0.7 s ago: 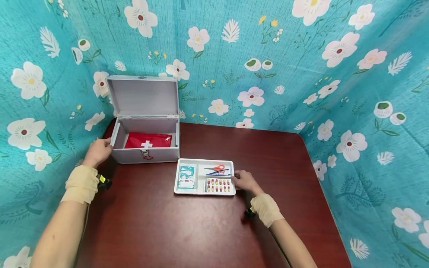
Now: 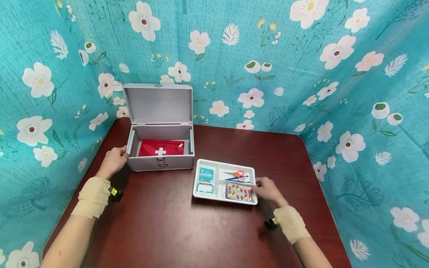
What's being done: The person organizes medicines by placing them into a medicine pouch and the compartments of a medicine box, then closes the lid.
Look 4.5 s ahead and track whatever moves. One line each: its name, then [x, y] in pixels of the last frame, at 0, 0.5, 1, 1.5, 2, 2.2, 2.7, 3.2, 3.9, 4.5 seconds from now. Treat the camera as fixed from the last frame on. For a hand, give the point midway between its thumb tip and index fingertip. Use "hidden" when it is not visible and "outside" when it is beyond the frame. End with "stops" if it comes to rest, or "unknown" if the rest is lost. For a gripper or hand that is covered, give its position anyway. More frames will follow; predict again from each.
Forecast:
silver metal medicine box with hinged lid: [161, 138] [180, 146] [197, 155] [215, 168] [215, 167] [215, 167] [215, 167] [216, 166] [214, 163] [209, 157]
white compartment tray with medicines and scissors: [225, 182] [246, 175] [248, 170] [223, 166] [214, 170] [212, 172] [213, 174] [214, 174] [213, 171] [209, 164]
left hand: [131, 150] [149, 159] [165, 168] [181, 176] [180, 173] [181, 173] [182, 174] [184, 175] [182, 173] [176, 126]
right hand: [255, 187] [278, 180] [281, 175] [258, 170] [249, 175] [247, 176] [245, 174] [251, 177] [247, 170] [250, 128]

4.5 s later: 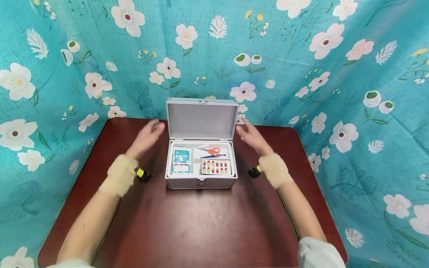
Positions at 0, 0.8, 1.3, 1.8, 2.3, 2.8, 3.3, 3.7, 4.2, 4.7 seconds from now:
left hand: [166, 124] [174, 132] [191, 171] [191, 171] [191, 171] [190, 170] [189, 170] [189, 170] [182, 168] [182, 168]
right hand: [242, 123] [235, 136] [227, 167] [215, 184] [202, 188] [203, 184] stops

